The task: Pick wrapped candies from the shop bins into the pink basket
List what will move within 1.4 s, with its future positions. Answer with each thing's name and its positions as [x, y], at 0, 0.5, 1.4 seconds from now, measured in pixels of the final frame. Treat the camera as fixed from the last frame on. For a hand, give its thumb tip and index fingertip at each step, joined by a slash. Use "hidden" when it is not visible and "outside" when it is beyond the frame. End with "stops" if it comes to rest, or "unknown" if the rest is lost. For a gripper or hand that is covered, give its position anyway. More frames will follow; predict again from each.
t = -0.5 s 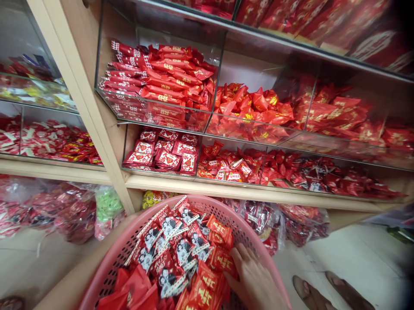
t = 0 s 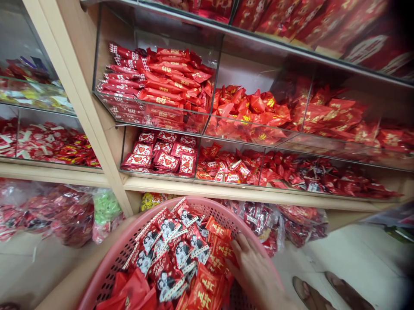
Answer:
right hand: [233, 258]/[230, 250] [226, 255]/[225, 245] [224, 253]/[226, 245]

